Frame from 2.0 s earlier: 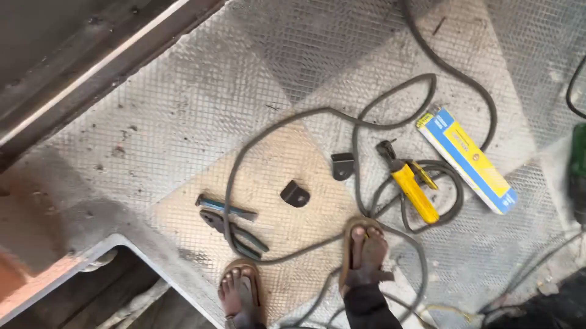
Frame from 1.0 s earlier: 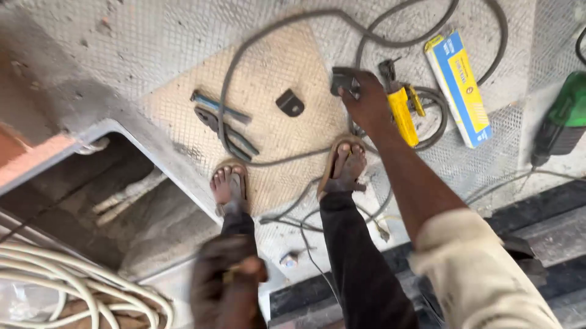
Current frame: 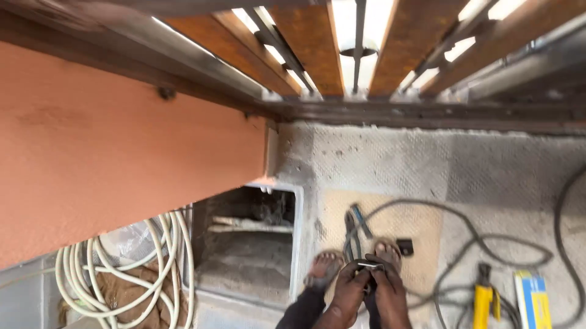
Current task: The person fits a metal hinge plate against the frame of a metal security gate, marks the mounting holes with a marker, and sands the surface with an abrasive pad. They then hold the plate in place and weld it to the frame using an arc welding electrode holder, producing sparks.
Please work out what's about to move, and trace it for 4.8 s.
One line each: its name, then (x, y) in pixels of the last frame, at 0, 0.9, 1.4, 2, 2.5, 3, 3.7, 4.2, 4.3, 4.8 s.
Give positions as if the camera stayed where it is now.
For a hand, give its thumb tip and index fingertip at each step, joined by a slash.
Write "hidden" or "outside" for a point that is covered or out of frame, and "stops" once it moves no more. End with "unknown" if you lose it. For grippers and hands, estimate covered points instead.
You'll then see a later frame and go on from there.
dark metal hinge plate with hole: (370, 265) (197, 78) (209, 146) (194, 171) (212, 161) (414, 308) (366, 315) (291, 326) outside (402, 304)
dark metal hinge plate with hole: (405, 247) (405, 247) (405, 247) (405, 247) (405, 247) (405, 247) (378, 220) (338, 180) (296, 178) outside
small tan abrasive pad: (359, 249) (291, 63) (240, 103) (105, 124) (211, 122) (316, 214) (326, 194) (333, 178) stops
left hand: (369, 271)/(374, 267) (312, 49)/(312, 65) (237, 95)/(242, 92) (123, 140)/(104, 133) (205, 118)/(216, 109) (320, 200)/(325, 198) (349, 162)/(349, 158) (310, 201)/(325, 176) (265, 198)/(281, 177) outside
right hand: (376, 268)/(371, 257) (340, 92)/(328, 53) (301, 98)/(309, 81) (282, 115)/(292, 97) (298, 112)/(310, 82) (447, 271)/(454, 270) (482, 221)/(494, 210) (360, 172)/(364, 148) (332, 181)/(336, 162) (463, 221)/(455, 172)

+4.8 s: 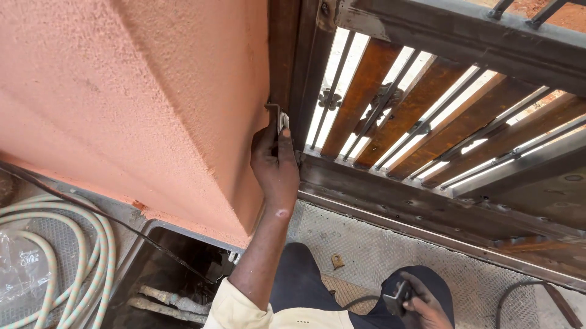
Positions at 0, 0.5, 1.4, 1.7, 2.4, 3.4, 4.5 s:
dark metal hinge plate with hole: (397, 298) (390, 288) (394, 278) (394, 275) (388, 273) (391, 262) (295, 94)
dark metal hinge plate with hole: (277, 119) (274, 78) (271, 88) (273, 83) (299, 92) (301, 96) (277, 133)
left hand: (284, 133)/(278, 116) (277, 92)/(272, 83) (289, 85)/(262, 83) (291, 78)/(270, 74) (296, 99)/(288, 94) (297, 105)/(290, 97) (279, 141)/(277, 132)
right hand: (408, 301)/(401, 274) (399, 287)/(396, 274) (396, 269)/(396, 256) (398, 270)/(398, 258) (396, 269)/(395, 261) (393, 261)/(395, 252) (298, 118)/(297, 111)

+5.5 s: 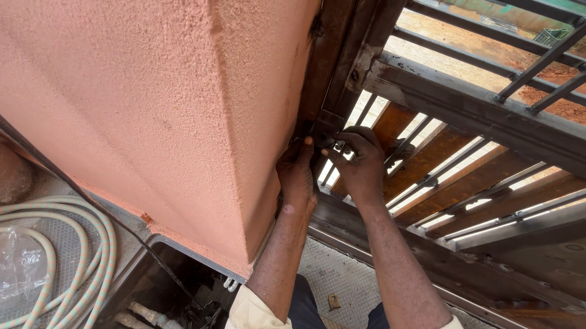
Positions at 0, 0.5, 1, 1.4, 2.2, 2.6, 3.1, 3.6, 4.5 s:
dark metal hinge plate with hole: (327, 130) (329, 130) (334, 120) (350, 85) (351, 86) (350, 86) (353, 83) (355, 84) (350, 89)
dark metal hinge plate with hole: (304, 142) (309, 137) (311, 128) (324, 90) (326, 92) (325, 92) (329, 88) (330, 88) (323, 96)
left hand: (310, 139)/(314, 139) (313, 139)/(317, 138) (318, 126)/(324, 128) (330, 97)/(336, 97) (329, 95)/(335, 95) (332, 98)/(338, 98) (334, 96)/(340, 97) (335, 96)/(340, 94) (331, 103)/(336, 93)
right hand: (324, 152)/(334, 138) (339, 141)/(339, 139) (346, 129)/(343, 128) (364, 98)/(363, 93) (357, 104)/(363, 90) (359, 102)/(362, 88) (358, 108)/(367, 88) (364, 107)/(363, 91) (362, 110)/(361, 97)

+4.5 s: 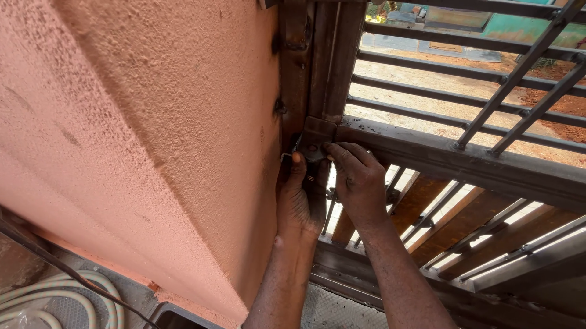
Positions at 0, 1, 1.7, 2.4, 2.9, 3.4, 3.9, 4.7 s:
dark metal hinge plate with hole: (316, 140) (316, 133) (323, 135) (318, 133) (318, 132) (323, 129) (324, 123) (321, 120)
dark metal hinge plate with hole: (292, 150) (292, 146) (296, 148) (292, 146) (292, 149) (297, 141) (297, 140) (296, 136)
left hand: (298, 156)/(305, 144) (299, 148)/(310, 138) (305, 148)/(310, 142) (302, 146)/(302, 139) (301, 146)/(305, 139) (306, 141)/(309, 136) (304, 140)/(313, 132) (305, 135)/(309, 127)
right hand: (331, 156)/(327, 145) (331, 150)/(329, 136) (350, 208)/(351, 198) (379, 246)/(380, 236) (380, 245)/(381, 235) (367, 191)/(368, 177) (321, 147)/(330, 129) (321, 139)/(331, 121)

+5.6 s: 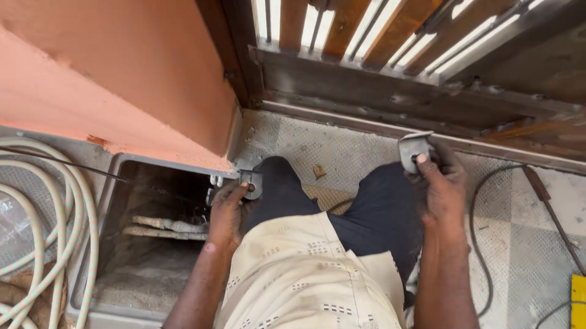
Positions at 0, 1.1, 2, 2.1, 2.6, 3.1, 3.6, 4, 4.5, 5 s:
dark metal hinge plate with hole: (415, 151) (249, 110) outside outside outside outside outside outside outside outside
dark metal hinge plate with hole: (251, 184) (229, 109) outside outside outside outside outside outside outside outside
left hand: (245, 187)/(249, 185) (229, 109)/(239, 99) outside outside outside outside outside outside outside outside
right hand: (421, 161)/(427, 142) (270, 144)/(273, 132) (317, 103)/(322, 92) (308, 101)/(315, 91) (296, 29)/(295, 10) outside outside outside outside outside

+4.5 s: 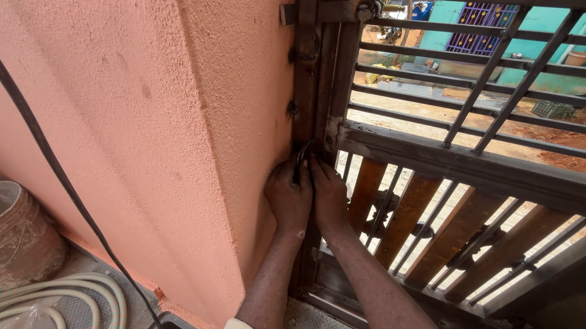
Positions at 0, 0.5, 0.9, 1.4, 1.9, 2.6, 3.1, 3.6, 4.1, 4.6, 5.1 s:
dark metal hinge plate with hole: (313, 149) (314, 146) (315, 146) (317, 148) (318, 147) (319, 215) (388, 319) outside outside (396, 309) (387, 310)
dark metal hinge plate with hole: (300, 155) (303, 152) (305, 153) (307, 153) (310, 155) (313, 223) outside outside outside outside outside
small tan abrasive pad: hidden hidden hidden hidden hidden hidden outside outside outside (326, 286) (314, 194)
left hand: (303, 162)/(299, 157) (303, 161)/(300, 154) (304, 161)/(300, 153) (302, 167)/(301, 155) (303, 167)/(302, 153) (318, 235)/(311, 219) outside outside outside (320, 294)/(319, 289) (288, 180)/(287, 176)
right hand: (310, 175)/(311, 155) (305, 177)/(310, 154) (305, 178)/(313, 154) (310, 175)/(318, 154) (311, 177)/(317, 154) (319, 235)/(322, 221) outside/(396, 323) outside outside (399, 317)/(401, 315) (386, 317)/(390, 317)

